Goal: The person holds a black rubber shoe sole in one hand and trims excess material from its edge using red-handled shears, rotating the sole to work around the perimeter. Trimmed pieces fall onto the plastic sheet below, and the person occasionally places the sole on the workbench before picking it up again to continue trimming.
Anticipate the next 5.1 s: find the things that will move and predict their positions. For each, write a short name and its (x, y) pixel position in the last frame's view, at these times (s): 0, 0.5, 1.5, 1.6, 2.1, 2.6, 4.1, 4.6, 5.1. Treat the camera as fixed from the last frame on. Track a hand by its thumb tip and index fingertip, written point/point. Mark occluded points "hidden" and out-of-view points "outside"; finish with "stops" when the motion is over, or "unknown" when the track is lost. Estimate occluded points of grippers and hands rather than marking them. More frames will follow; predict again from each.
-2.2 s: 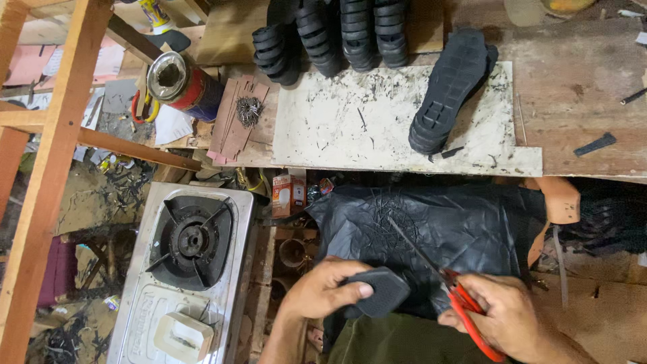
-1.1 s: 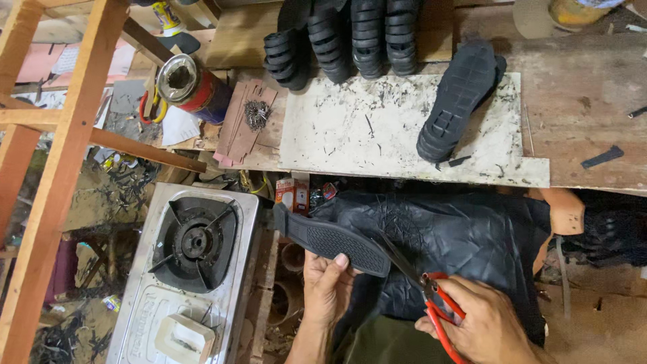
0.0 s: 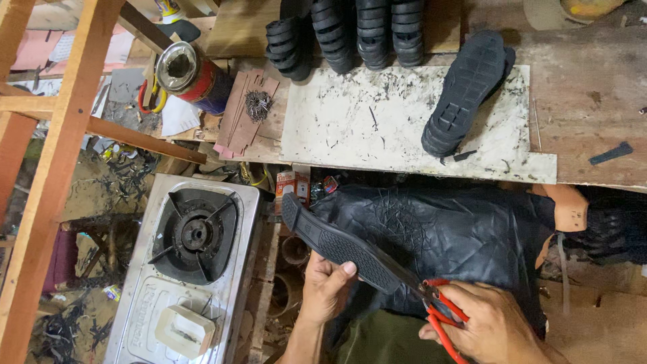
red-handled shears: (425, 291) (434, 286) (429, 296) (428, 294) (427, 299) (433, 304) (417, 277) (435, 294) (439, 298)
black rubber shoe sole: (338, 246) (369, 253) (357, 252) (361, 255) (370, 268) (383, 271) (378, 274) (367, 279) (375, 283)
left hand: (350, 264)/(343, 237) (382, 283)/(382, 248) (358, 262)/(348, 231) (364, 269)/(355, 235) (371, 275)/(365, 240) (374, 277)/(374, 243) (359, 265)/(371, 254) (359, 278)/(367, 259) (367, 285)/(377, 266)
right hand: (424, 335)/(433, 283) (420, 309)/(438, 301) (425, 338)/(432, 284) (422, 335)/(428, 284) (422, 335)/(431, 295) (430, 333)/(433, 313) (412, 319)/(422, 271) (433, 341)/(439, 292) (444, 344)/(450, 290)

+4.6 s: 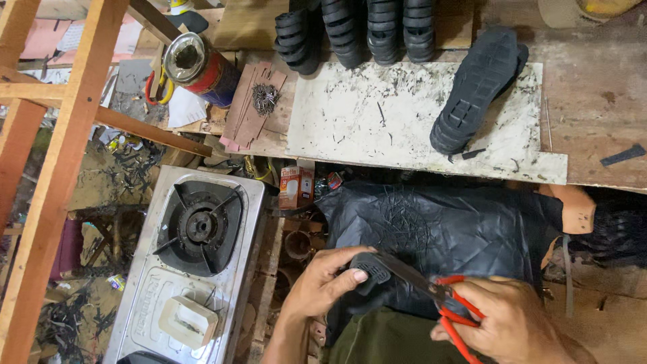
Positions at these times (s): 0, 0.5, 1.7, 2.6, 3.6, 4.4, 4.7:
red-handled shears: (438, 292) (442, 296) (420, 276) (424, 273) (446, 273) (453, 272) (465, 261)
black rubber shoe sole: (370, 275) (378, 279) (368, 264) (377, 267) (365, 289) (369, 291) (336, 231)
left hand: (362, 274)/(371, 256) (370, 281)/(381, 262) (333, 244)/(365, 219) (359, 246)/(369, 224) (374, 265)/(389, 255) (382, 271)/(394, 269) (321, 209)/(316, 183)
right hand: (435, 339)/(442, 290) (446, 342)/(453, 288) (413, 307)/(431, 270) (420, 304)/(436, 270) (450, 310)/(465, 268) (469, 306)/(468, 262) (475, 299)/(476, 278)

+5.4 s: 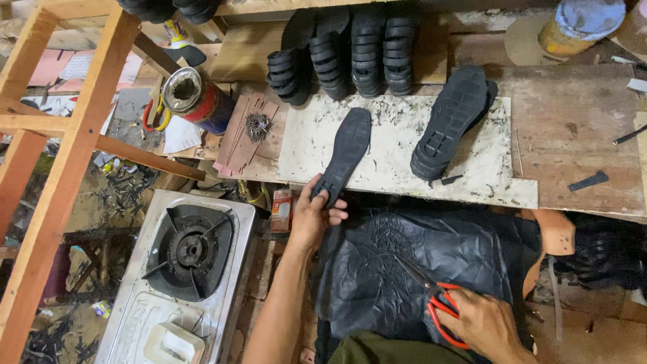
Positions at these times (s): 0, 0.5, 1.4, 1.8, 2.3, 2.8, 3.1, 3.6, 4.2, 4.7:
red-handled shears: (433, 290) (429, 289) (430, 283) (440, 288) (431, 316) (432, 319) (430, 321) (435, 330) (432, 318) (439, 305)
black rubber shoe sole: (450, 119) (450, 119) (445, 145) (370, 236) (357, 239) (370, 252) (361, 258) (382, 271) (387, 281) (385, 274)
left hand: (324, 192)/(320, 176) (317, 183)/(300, 166) (386, 192)/(402, 169) (376, 252)/(366, 216) (367, 267)/(359, 237) (377, 280)/(371, 247) (363, 267)/(358, 239) (386, 278)/(380, 240) (393, 284)/(384, 247) (389, 281)/(381, 246)
right hand: (436, 314)/(445, 290) (433, 311)/(445, 290) (431, 303)/(446, 282) (435, 310)/(449, 306) (432, 350)/(436, 320) (428, 350)/(431, 324) (433, 349)/(428, 325) (421, 344)/(427, 339) (431, 336)/(422, 326) (452, 332)/(428, 311)

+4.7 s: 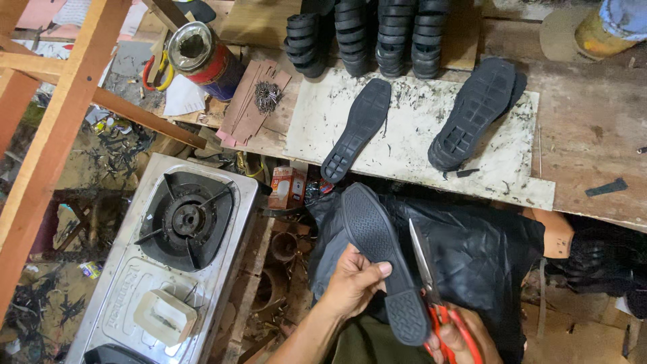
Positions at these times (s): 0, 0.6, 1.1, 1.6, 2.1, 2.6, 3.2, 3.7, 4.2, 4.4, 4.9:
red-handled shears: (433, 296) (410, 284) (410, 292) (413, 287) (414, 286) (421, 296) (429, 314) (431, 314) (416, 300) (412, 297) (431, 286)
black rubber shoe sole: (384, 261) (377, 262) (373, 269) (374, 273) (368, 275) (362, 274) (359, 287) (357, 286) (360, 265) (364, 271) (378, 298)
left hand: (387, 269)/(382, 233) (369, 261)/(368, 231) (365, 268)/(368, 244) (368, 276)/(375, 251) (353, 259)/(358, 246) (355, 265)/(360, 258) (350, 281)/(356, 275) (348, 282)/(354, 276) (345, 261)/(349, 247) (348, 262)/(351, 251) (368, 295)/(376, 285)
right hand: (443, 323)/(420, 301) (398, 313)/(417, 276) (398, 324)/(412, 289) (401, 315)/(415, 290) (400, 319)/(416, 282) (410, 338)/(425, 290) (435, 360)/(441, 322) (434, 359)/(444, 327) (406, 339)/(419, 288) (402, 338)/(414, 291) (413, 325)/(426, 296)

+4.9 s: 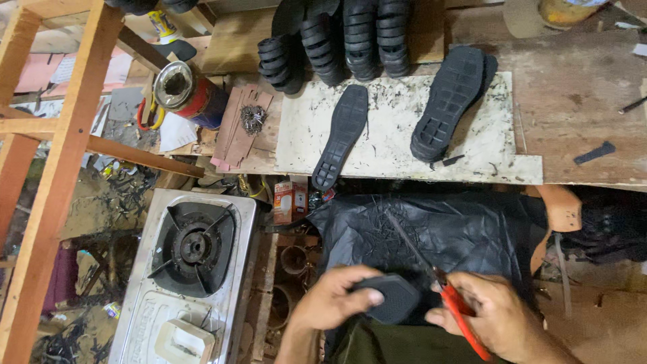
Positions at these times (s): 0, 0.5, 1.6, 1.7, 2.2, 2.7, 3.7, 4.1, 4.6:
red-handled shears: (441, 279) (470, 253) (422, 289) (422, 292) (425, 292) (436, 302) (430, 290) (418, 281) (449, 307)
black rubber shoe sole: (389, 298) (408, 264) (332, 238) (332, 239) (352, 251) (349, 254) (379, 269) (388, 274) (368, 282)
left hand: (379, 297)/(385, 285) (383, 302)/(424, 289) (342, 257)/(325, 227) (342, 257)/(325, 229) (359, 271)/(346, 240) (358, 281)/(349, 245) (351, 256)/(356, 235) (371, 273)/(375, 256) (359, 284)/(368, 263)
right hand: (429, 321)/(438, 290) (437, 295)/(438, 279) (414, 330)/(422, 278) (417, 335)/(424, 282) (418, 333)/(426, 282) (437, 343)/(441, 312) (425, 322)/(433, 283) (410, 319)/(421, 271) (460, 354)/(462, 313)

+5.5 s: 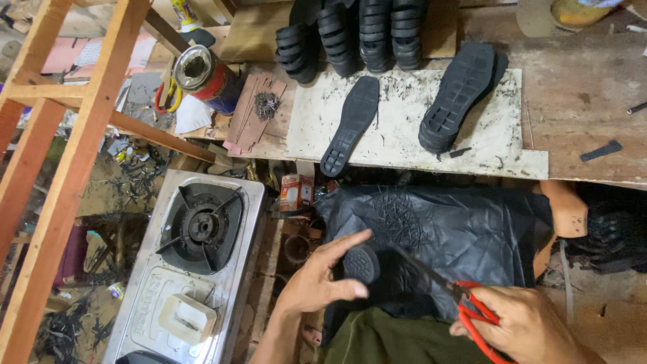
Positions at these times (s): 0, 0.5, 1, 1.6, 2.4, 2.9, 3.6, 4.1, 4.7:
red-handled shears: (458, 294) (423, 280) (420, 274) (425, 277) (452, 282) (446, 276) (439, 273) (442, 269) (444, 267)
black rubber shoe sole: (364, 269) (363, 274) (359, 293) (349, 302) (365, 310) (352, 114) (349, 122) stops
black rubber shoe sole: (457, 96) (457, 96) (457, 96) (457, 96) (457, 96) (457, 96) (457, 96) (457, 95) (460, 152)
left hand: (362, 293)/(369, 233) (331, 238)/(371, 224) (337, 249)/(377, 264) (338, 254)/(374, 279) (367, 258)/(390, 285) (339, 164)/(313, 153) (336, 165)/(324, 151) (452, 139)/(433, 115) (387, 200)/(402, 172)
right hand: (459, 325)/(470, 310) (417, 310)/(436, 271) (416, 308)/(421, 290) (428, 310)/(447, 275) (463, 312)/(470, 276) (442, 297)/(460, 274) (437, 293)/(454, 271) (436, 282)/(453, 264) (437, 284)/(456, 262)

